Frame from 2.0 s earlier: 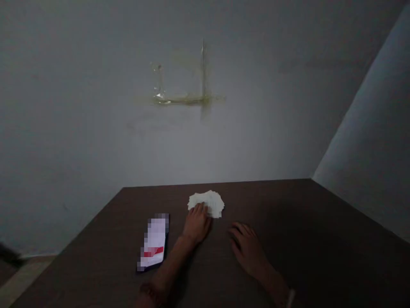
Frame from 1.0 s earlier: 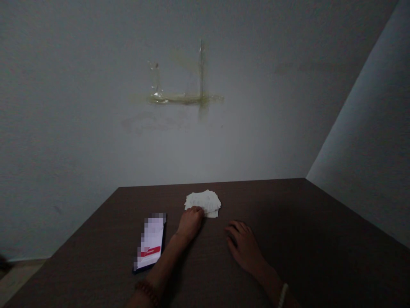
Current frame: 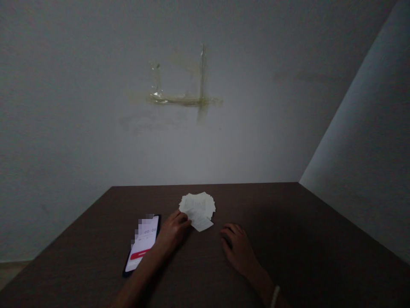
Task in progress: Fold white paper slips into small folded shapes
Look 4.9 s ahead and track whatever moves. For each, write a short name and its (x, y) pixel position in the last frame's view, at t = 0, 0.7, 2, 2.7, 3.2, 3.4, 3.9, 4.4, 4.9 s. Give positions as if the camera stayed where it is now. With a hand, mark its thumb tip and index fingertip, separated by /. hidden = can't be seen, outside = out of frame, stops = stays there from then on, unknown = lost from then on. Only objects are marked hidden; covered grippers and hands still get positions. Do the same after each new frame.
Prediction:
white printed paper slip: (199, 217) (200, 259) (201, 261) (201, 261) (202, 264) (201, 265) (201, 262) (201, 249) (206, 254)
left hand: (187, 225)/(193, 225) (185, 259)/(193, 254) (188, 254)/(192, 251) (187, 255)/(193, 251) (190, 257)/(196, 244) (188, 256)/(196, 248) (182, 248)/(191, 240) (182, 240)/(186, 239) (191, 259)/(197, 248)
right hand: (226, 239)/(220, 234) (217, 255)/(211, 248) (215, 256)/(211, 238) (217, 255)/(212, 233) (217, 256)/(212, 232) (216, 256)/(212, 233) (216, 252)/(211, 239) (218, 249)/(213, 241) (217, 246)/(216, 247)

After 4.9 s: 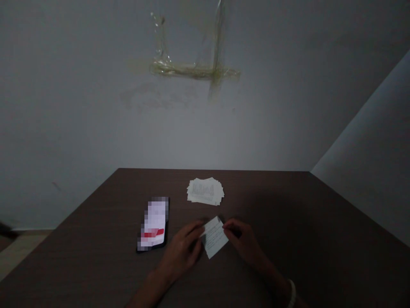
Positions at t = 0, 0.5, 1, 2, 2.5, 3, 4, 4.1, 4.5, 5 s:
white printed paper slip: (214, 237) (216, 237) (210, 227) (216, 249) (216, 250) (218, 249) stops
left hand: (199, 241)/(206, 231) (209, 255)/(214, 235) (203, 232)/(205, 236) (208, 238)/(207, 236) stops
right hand: (225, 230)/(224, 231) (226, 227)/(225, 222) (230, 222)/(228, 221) (218, 239)/(216, 225) (217, 238)/(218, 224) stops

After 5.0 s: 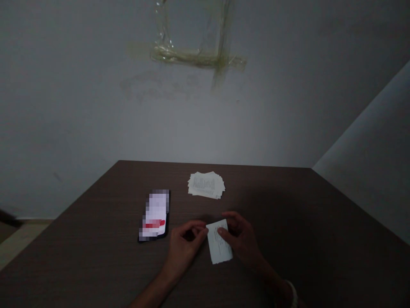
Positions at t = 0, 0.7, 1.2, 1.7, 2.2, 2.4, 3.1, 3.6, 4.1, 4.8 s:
right hand: (218, 229)/(222, 217) (218, 231)/(221, 219) (220, 226)/(219, 223) (219, 226)/(219, 229) (220, 225)/(220, 228) stops

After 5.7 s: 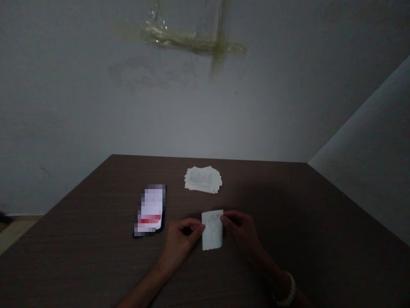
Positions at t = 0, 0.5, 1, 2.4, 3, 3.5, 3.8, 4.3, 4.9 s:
white printed paper slip: (212, 230) (212, 230) (212, 228) (211, 224) (211, 220) (213, 217) (214, 215) (212, 236) (215, 244)
left hand: (204, 225)/(204, 229) (205, 225)/(204, 229) (204, 224)/(203, 227) (203, 223)/(205, 227) (205, 224)/(206, 228) (206, 225)/(206, 235) (202, 231)/(209, 221) (201, 224)/(201, 226) (203, 226)/(203, 228)
right hand: (221, 217)/(220, 220) (221, 217)/(219, 220) (220, 221)/(220, 224) (220, 225)/(219, 229) (220, 223)/(219, 228) (221, 221)/(220, 227) (223, 219)/(225, 214) (221, 224)/(219, 224) (218, 227)/(218, 233)

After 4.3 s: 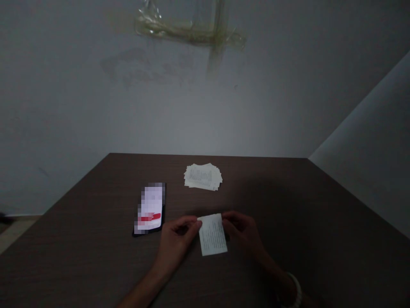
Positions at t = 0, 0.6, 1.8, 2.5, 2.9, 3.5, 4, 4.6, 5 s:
white printed paper slip: (212, 234) (215, 243) (217, 233) (213, 229) (212, 237) (215, 245) (216, 247) (207, 244) (208, 244)
left hand: (201, 222)/(201, 224) (203, 224)/(203, 226) (210, 232)/(210, 240) (206, 228)/(205, 237) (202, 223)/(201, 226) (204, 226)/(205, 229) (205, 226)/(205, 232) (200, 226)/(204, 230) (199, 227)/(204, 229)
right hand: (222, 222)/(220, 222) (219, 224)/(218, 231) (223, 218)/(221, 223) (220, 220)/(220, 225) (218, 225)/(218, 230) (219, 225)/(218, 230) (217, 225)/(217, 231) (216, 229)/(213, 225) (216, 233)/(211, 235)

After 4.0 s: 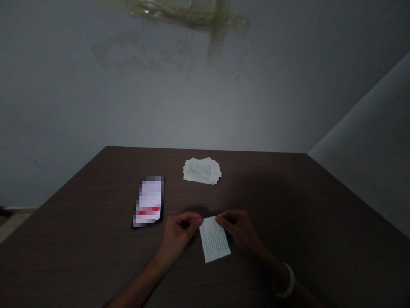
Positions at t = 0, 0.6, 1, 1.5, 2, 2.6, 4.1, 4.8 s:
white printed paper slip: (215, 239) (206, 236) (207, 236) (206, 236) (207, 236) (205, 231) (209, 216) (209, 217)
left hand: (204, 219)/(204, 225) (199, 219)/(203, 222) (197, 220)/(202, 222) (200, 242)/(202, 222) (199, 254)/(202, 221) (198, 248)/(205, 222) (198, 227)/(201, 222) (197, 227)/(201, 223)
right hand: (216, 218)/(215, 224) (214, 221)/(212, 218) (215, 225)/(209, 228) (218, 239)/(213, 233) (220, 246)/(214, 232) (219, 252)/(214, 233) (219, 241)/(203, 230) (216, 238)/(201, 231)

